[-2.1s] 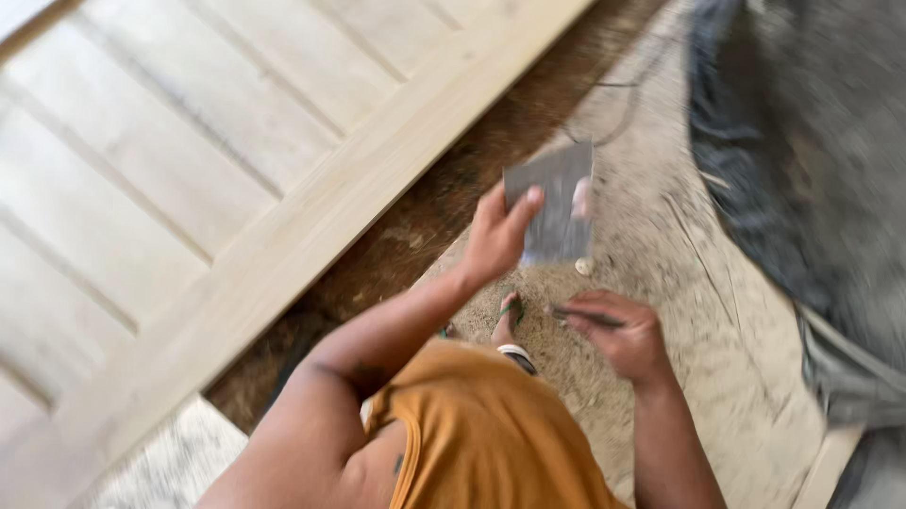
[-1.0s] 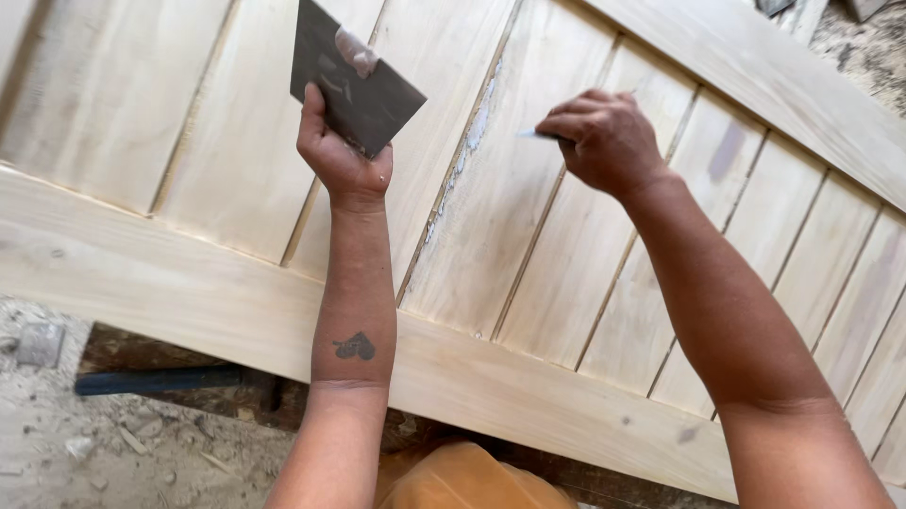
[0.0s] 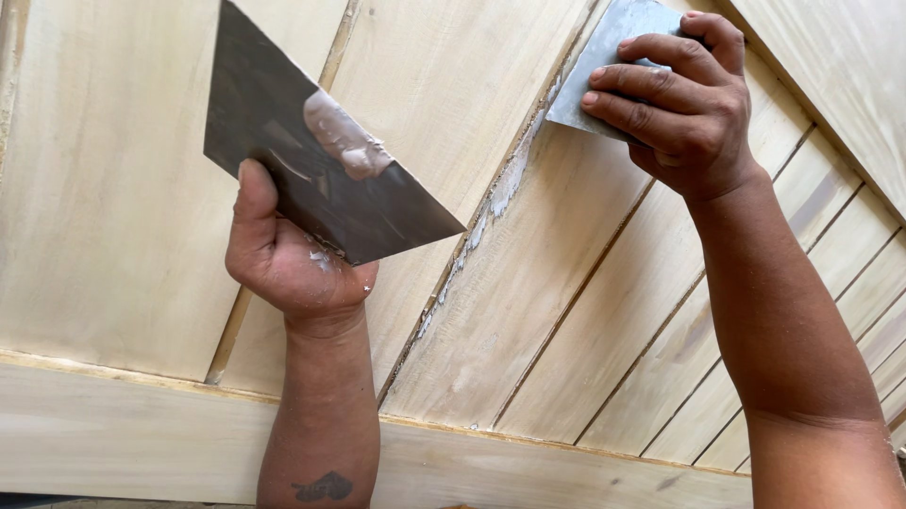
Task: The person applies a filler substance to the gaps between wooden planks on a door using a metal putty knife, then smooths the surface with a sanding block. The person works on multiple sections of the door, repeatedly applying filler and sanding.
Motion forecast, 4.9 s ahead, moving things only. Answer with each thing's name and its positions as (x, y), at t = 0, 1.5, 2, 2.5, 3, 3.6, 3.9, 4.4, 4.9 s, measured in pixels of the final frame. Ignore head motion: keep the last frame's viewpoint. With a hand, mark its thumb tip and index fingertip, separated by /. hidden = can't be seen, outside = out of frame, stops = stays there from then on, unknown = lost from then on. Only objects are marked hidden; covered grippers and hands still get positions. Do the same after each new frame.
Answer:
large dark metal putty blade with filler: (311, 153) (326, 160) (329, 171) (326, 161) (341, 152) (361, 158) (359, 167) (362, 161) (372, 163)
small blue-gray metal scraper: (617, 73) (610, 113) (615, 51) (645, 118) (592, 80) (599, 145) (575, 129) (613, 144) (538, 184)
left hand: (242, 170)/(288, 135) (254, 177)/(298, 147) (260, 183)/(300, 149) (252, 177)/(295, 143) (268, 169)/(310, 143) (284, 168)/(328, 148) (279, 183)/(320, 157) (288, 178)/(325, 143) (298, 174)/(332, 138)
right hand: (601, 99)/(589, 106) (587, 142)/(580, 145) (592, 92)/(582, 86) (631, 120)/(615, 124) (631, 86)/(591, 79) (564, 174)/(556, 173) (551, 169)/(538, 160) (654, 141)/(621, 147) (560, 199)/(541, 169)

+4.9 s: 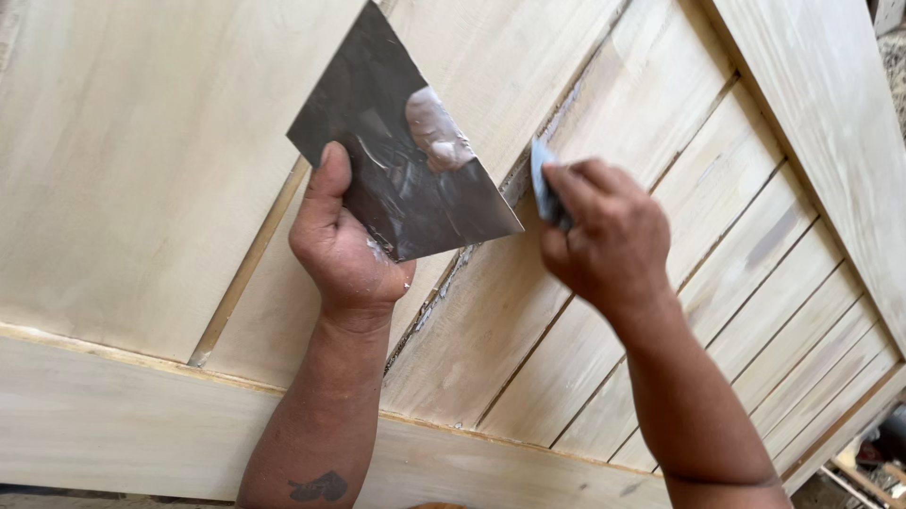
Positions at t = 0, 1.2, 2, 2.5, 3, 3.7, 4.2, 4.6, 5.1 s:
large dark metal putty blade with filler: (396, 146) (382, 140) (463, 168) (475, 179) (454, 153) (380, 140) (367, 134) stops
small blue-gray metal scraper: (546, 184) (610, 193) (583, 306) (596, 282) (580, 247) (565, 165) (612, 136) (595, 129) (603, 104)
left hand: (323, 149)/(359, 118) (312, 146)/(351, 118) (400, 167)/(437, 152) (420, 188)/(438, 159) (400, 166)/(422, 154) (320, 158)/(340, 125) (309, 154)/(325, 108) (301, 156)/(321, 119) (302, 151)/(319, 110)
right hand: (567, 200)/(550, 170) (628, 202)/(606, 202) (578, 299)/(544, 279) (598, 286)/(577, 257) (562, 254)/(543, 255) (545, 188)/(526, 192) (596, 175)/(565, 179) (586, 165)/(552, 166) (594, 147)/(555, 144)

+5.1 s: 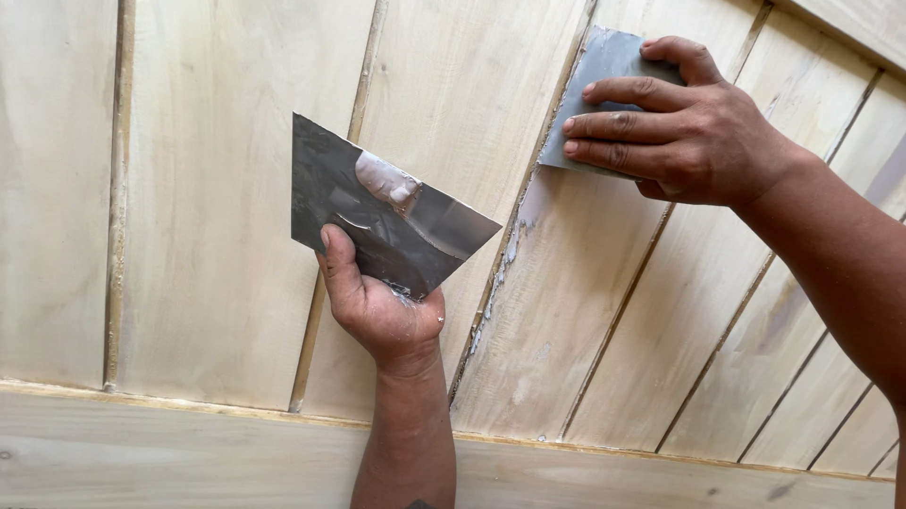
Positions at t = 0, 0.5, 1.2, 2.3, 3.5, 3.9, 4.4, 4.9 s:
large dark metal putty blade with filler: (379, 206) (400, 215) (398, 192) (454, 193) (446, 223) (447, 222) (443, 219) (436, 221)
small blue-gray metal scraper: (606, 103) (609, 175) (535, 263) (569, 261) (537, 378) (531, 301) (579, 338) (487, 372)
left hand: (327, 234)/(337, 194) (344, 229)/(354, 179) (339, 221)/(361, 176) (386, 207)/(382, 169) (440, 215)/(366, 198) (443, 206)/(389, 200) (436, 206)/(399, 211) unknown
right hand: (609, 146)/(566, 156) (650, 163)/(604, 173) (561, 275)/(538, 242) (592, 297)/(536, 298) (532, 392)/(503, 384) (535, 340)/(500, 347) (591, 370)/(545, 355) (494, 386)/(487, 350)

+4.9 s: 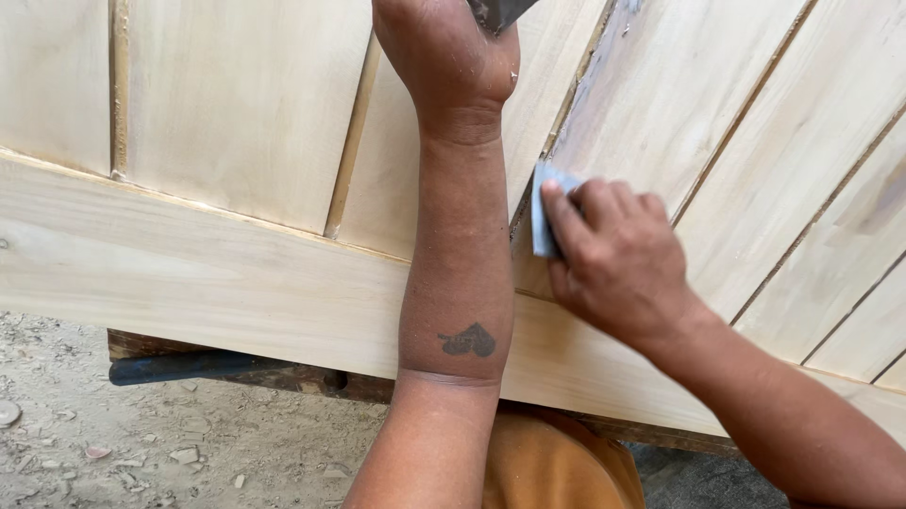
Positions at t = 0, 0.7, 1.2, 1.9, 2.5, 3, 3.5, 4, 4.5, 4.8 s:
large dark metal putty blade with filler: outside (495, 8) (492, 8) (480, 157) (443, 412) (631, 454) (421, 288) (606, 481) (688, 507) outside
small blue-gray metal scraper: (552, 208) (615, 127) (636, 63) (708, 283) (718, 419) (886, 439) (682, 387) outside outside outside
right hand: (559, 224)/(554, 182) (624, 173)/(564, 175) (677, 96)/(645, 63) (703, 287)/(674, 281) (706, 432)/(716, 414) outside/(904, 301) (678, 386)/(683, 355) outside/(789, 423) outside outside

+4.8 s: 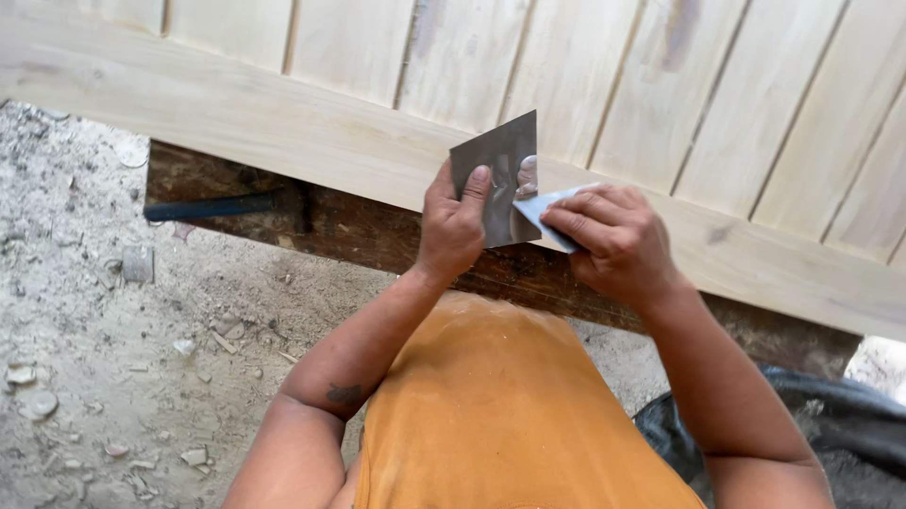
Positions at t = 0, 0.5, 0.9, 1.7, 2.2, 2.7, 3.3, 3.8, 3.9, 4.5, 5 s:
large dark metal putty blade with filler: (498, 180) (306, 57) (292, 60) (295, 66) (404, 61) (479, 93) (324, 107) (328, 111) (329, 112) (327, 109) (323, 106)
small blue-gray metal scraper: (556, 215) (503, 82) (463, 64) (455, 84) (500, 73) (561, 114) (497, 96) (487, 126) (483, 122) (457, 113) (443, 100)
left hand: (482, 170)/(493, 156) (264, 52)/(273, 37) (263, 61)/(282, 51) (262, 60)/(282, 48) (379, 97)/(384, 77) (463, 117)/(464, 88) (309, 104)/(320, 98) (307, 114)/(317, 108) (310, 115)/(320, 111) (308, 114)/(319, 110) (304, 110)/(318, 104)
right hand: (560, 232)/(545, 218) (482, 83)/(474, 86) (473, 65)/(459, 61) (469, 77)/(460, 84) (508, 100)/(491, 67) (555, 120)/(554, 105) (499, 95)/(511, 86) (495, 122)/(497, 110) (491, 109)/(494, 102) (466, 107)/(469, 92) (450, 94)/(452, 74)

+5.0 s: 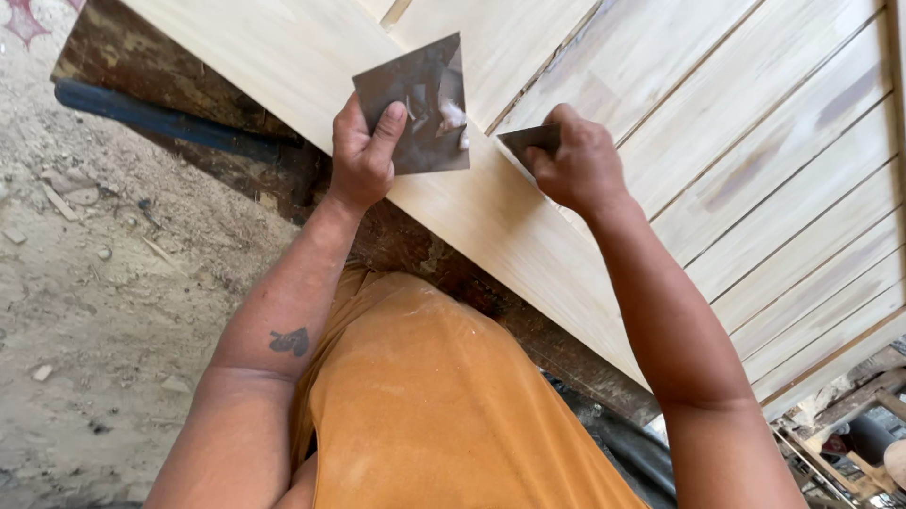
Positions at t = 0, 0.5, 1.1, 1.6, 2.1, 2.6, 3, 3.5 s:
large dark metal putty blade with filler: (416, 109) (440, 121) (575, 249) (459, 222) (588, 252) (663, 315) (691, 315) (647, 208)
small blue-gray metal scraper: (528, 146) (633, 70) (599, 201) (606, 71) (640, 204) (678, 354) (718, 384) (621, 287)
left hand: (395, 108)/(406, 97) (420, 121)/(440, 111) (551, 226)/(572, 194) (436, 206)/(452, 175) (583, 236)/(586, 214) (650, 320)/(656, 286) (693, 315)/(689, 289) (623, 200)/(631, 179)
right hand: (539, 144)/(554, 128) (628, 75)/(655, 55) (591, 195)/(613, 165) (612, 80)/(623, 80) (666, 221)/(617, 172) (662, 363)/(692, 352) (709, 385)/(719, 384) (642, 283)/(629, 276)

